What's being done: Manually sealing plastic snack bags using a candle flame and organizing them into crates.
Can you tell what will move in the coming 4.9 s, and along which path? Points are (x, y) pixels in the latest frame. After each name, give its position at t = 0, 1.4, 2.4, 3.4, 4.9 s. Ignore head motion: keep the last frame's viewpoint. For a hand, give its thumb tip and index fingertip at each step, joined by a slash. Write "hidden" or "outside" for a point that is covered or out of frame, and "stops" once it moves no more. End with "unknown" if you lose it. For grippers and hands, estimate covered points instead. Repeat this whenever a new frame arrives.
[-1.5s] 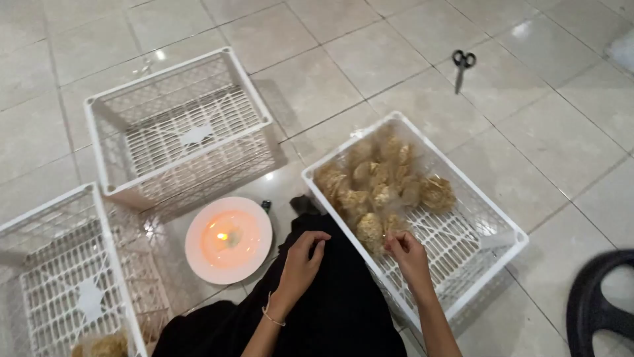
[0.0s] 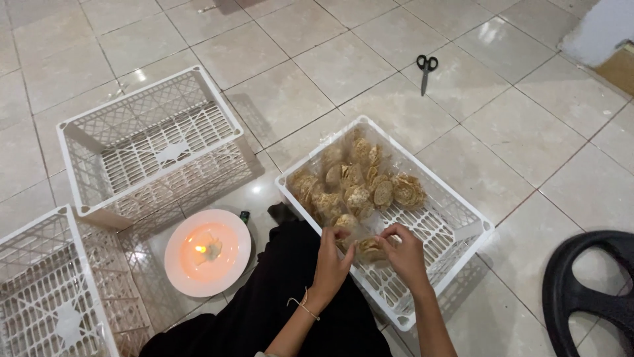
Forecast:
clear plastic bag of round crackers: (371, 248) (173, 306) (212, 297) (212, 292) (206, 296)
left hand: (356, 242)/(349, 235) (171, 302)/(172, 304) (183, 295)/(187, 295) (183, 291)/(177, 287) (184, 290)/(187, 286)
right hand: (377, 238)/(381, 240) (207, 285)/(199, 263) (224, 273)/(225, 277) (228, 263)/(220, 251) (216, 272)/(215, 266)

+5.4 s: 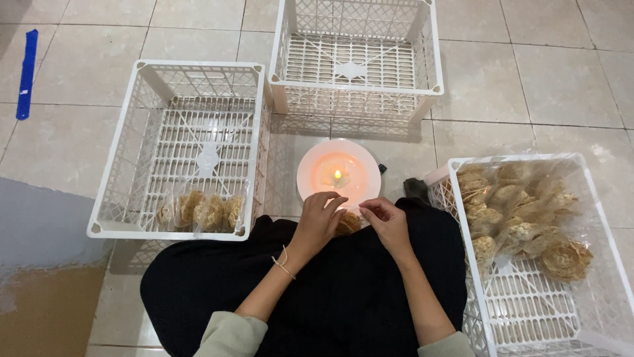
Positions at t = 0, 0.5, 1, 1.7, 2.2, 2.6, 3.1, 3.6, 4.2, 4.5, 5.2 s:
left hand: (344, 211)/(347, 199) (341, 210)/(343, 211) (343, 207)/(342, 209) (343, 206)/(339, 214) stops

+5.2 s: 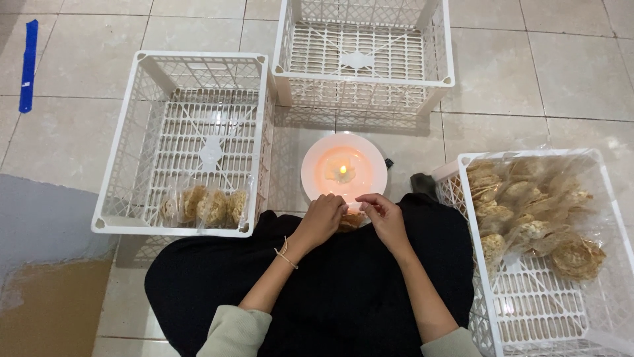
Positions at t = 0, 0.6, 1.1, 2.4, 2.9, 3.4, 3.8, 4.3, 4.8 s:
left hand: (347, 206)/(344, 211) (343, 209)/(342, 211) (347, 208)/(343, 215) (350, 219)/(343, 212) (342, 214)/(341, 211) (343, 215)/(342, 215) (340, 211)/(339, 212) (341, 208)/(343, 210) (342, 204)/(340, 206)
right hand: (361, 202)/(355, 198) (359, 206)/(354, 200) (361, 206)/(353, 201) (355, 212)/(351, 211) (353, 213)/(349, 210) (354, 213)/(350, 209) (357, 212)/(358, 209) (361, 204)/(359, 205) (356, 205)/(355, 204)

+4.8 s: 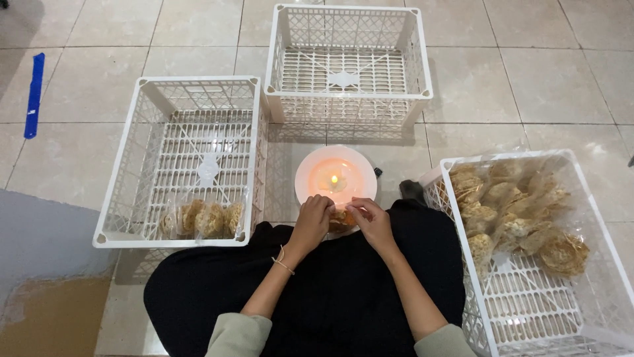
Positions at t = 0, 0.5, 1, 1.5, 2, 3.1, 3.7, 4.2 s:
clear plastic bag of round crackers: (340, 219) (340, 220) (334, 221) (331, 215) (330, 211) (325, 212) stops
left hand: (334, 207)/(333, 210) (332, 208)/(333, 211) (331, 204)/(327, 197) (316, 191)/(314, 194) (309, 189)/(312, 196) (299, 189)/(302, 197) stops
right hand: (348, 208)/(347, 207) (345, 207)/(344, 205) (345, 202)/(343, 203) (346, 193)/(343, 194) (344, 185)/(341, 188) (335, 186)/(335, 186) stops

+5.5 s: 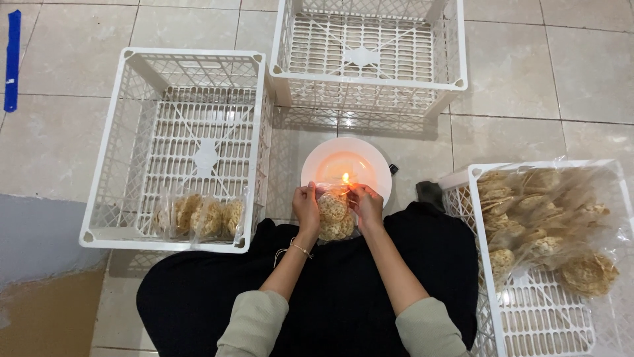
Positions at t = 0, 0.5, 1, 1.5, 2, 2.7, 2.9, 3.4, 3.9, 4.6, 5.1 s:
clear plastic bag of round crackers: (335, 213) (336, 215) (342, 219) (347, 229) (351, 233) (467, 309) (535, 356) outside outside outside (545, 346)
left hand: (310, 184)/(315, 192) (311, 183)/(315, 194) (320, 188)/(322, 197) (327, 194)/(328, 206) (337, 200)/(337, 211) (469, 257)/(462, 272) (542, 299)/(529, 313) outside outside (586, 351)/outside (548, 290)/(538, 303)
right hand: (351, 187)/(350, 186) (354, 190)/(354, 190) (366, 198)/(363, 198) (384, 206)/(381, 194) (383, 216)/(396, 197) (520, 300)/(523, 284) outside/(605, 349) outside outside outside outside/(620, 332)

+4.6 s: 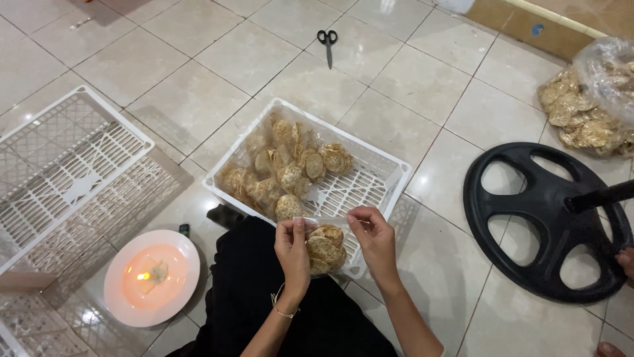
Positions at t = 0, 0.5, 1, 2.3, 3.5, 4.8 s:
clear plastic bag of round crackers: (325, 247) (271, 245) (197, 276) (164, 312) (170, 307) (170, 304)
left hand: (298, 220)/(304, 228) (236, 220)/(245, 230) (153, 261)/(165, 269) (117, 316)/(129, 318) (123, 308)/(135, 309) (124, 306)/(134, 306)
right hand: (349, 217)/(347, 216) (296, 207)/(291, 197) (202, 238)/(201, 231) (155, 282)/(156, 284) (158, 275)/(160, 277) (161, 272)/(162, 274)

